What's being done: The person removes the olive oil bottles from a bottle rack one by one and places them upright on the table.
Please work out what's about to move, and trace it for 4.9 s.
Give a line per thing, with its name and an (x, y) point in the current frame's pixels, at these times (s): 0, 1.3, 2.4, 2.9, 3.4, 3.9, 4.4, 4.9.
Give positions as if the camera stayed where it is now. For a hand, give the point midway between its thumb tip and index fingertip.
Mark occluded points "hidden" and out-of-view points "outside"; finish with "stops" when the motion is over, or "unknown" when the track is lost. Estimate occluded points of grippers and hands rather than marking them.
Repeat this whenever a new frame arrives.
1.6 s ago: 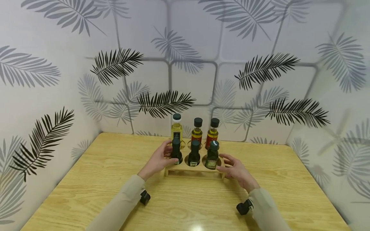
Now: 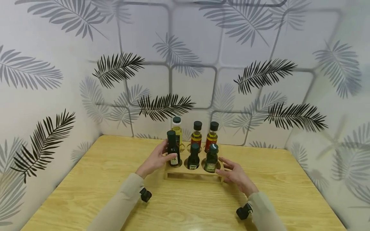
small dark olive oil bottle with white label: (173, 150) hidden (155, 145) stops

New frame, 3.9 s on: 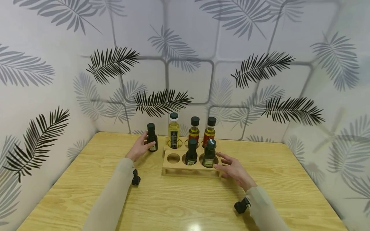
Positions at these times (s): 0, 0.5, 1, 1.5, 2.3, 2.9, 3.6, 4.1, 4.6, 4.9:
left hand: (155, 134) (155, 134) (151, 135) (159, 138) (171, 142) (179, 143) (191, 146) (194, 150) stops

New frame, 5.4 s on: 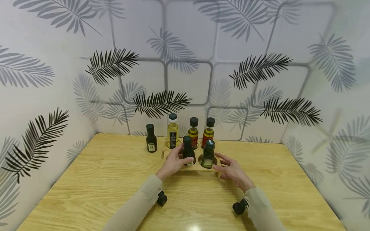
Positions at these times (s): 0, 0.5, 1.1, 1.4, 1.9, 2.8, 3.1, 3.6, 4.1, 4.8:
small dark olive oil bottle with white label: (188, 152) (186, 148) (178, 144) (174, 145) (164, 144) (147, 148) (142, 148) (139, 148) (137, 144) (136, 139)
left hand: (191, 147) (189, 142) (182, 138) (179, 140) (167, 139) (153, 141) (149, 142) (146, 142) (143, 139) (141, 135)

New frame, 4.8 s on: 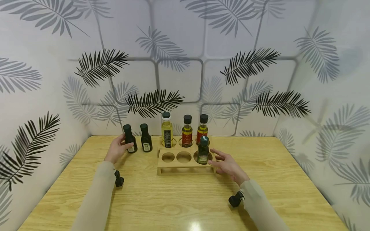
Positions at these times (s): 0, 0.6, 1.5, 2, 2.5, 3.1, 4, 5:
left hand: (135, 136) (135, 134) (132, 134) (138, 137) (149, 139) (165, 141) (188, 146) (201, 146)

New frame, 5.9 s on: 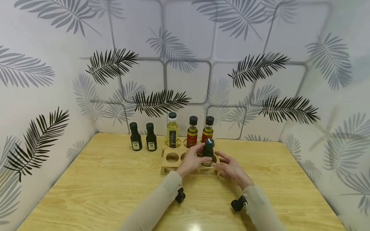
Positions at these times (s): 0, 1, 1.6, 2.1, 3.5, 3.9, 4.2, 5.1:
green olive oil bottle with green label: (208, 153) (205, 150) (197, 144) (190, 144) (161, 141) (157, 141) (154, 142) (137, 145)
left hand: (209, 148) (206, 142) (198, 137) (190, 135) (162, 132) (158, 132) (156, 132) (140, 134)

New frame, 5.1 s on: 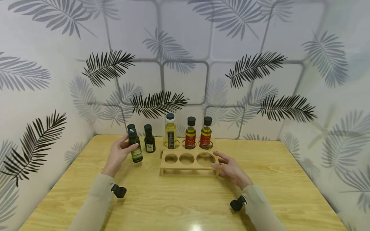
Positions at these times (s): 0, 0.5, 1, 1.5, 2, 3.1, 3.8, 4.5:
green olive oil bottle with green label: (135, 146) (126, 148) (121, 147) (117, 147) (115, 145) (115, 144) (114, 140) (114, 140)
left hand: (138, 136) (129, 138) (124, 137) (121, 137) (118, 137) (119, 133) stops

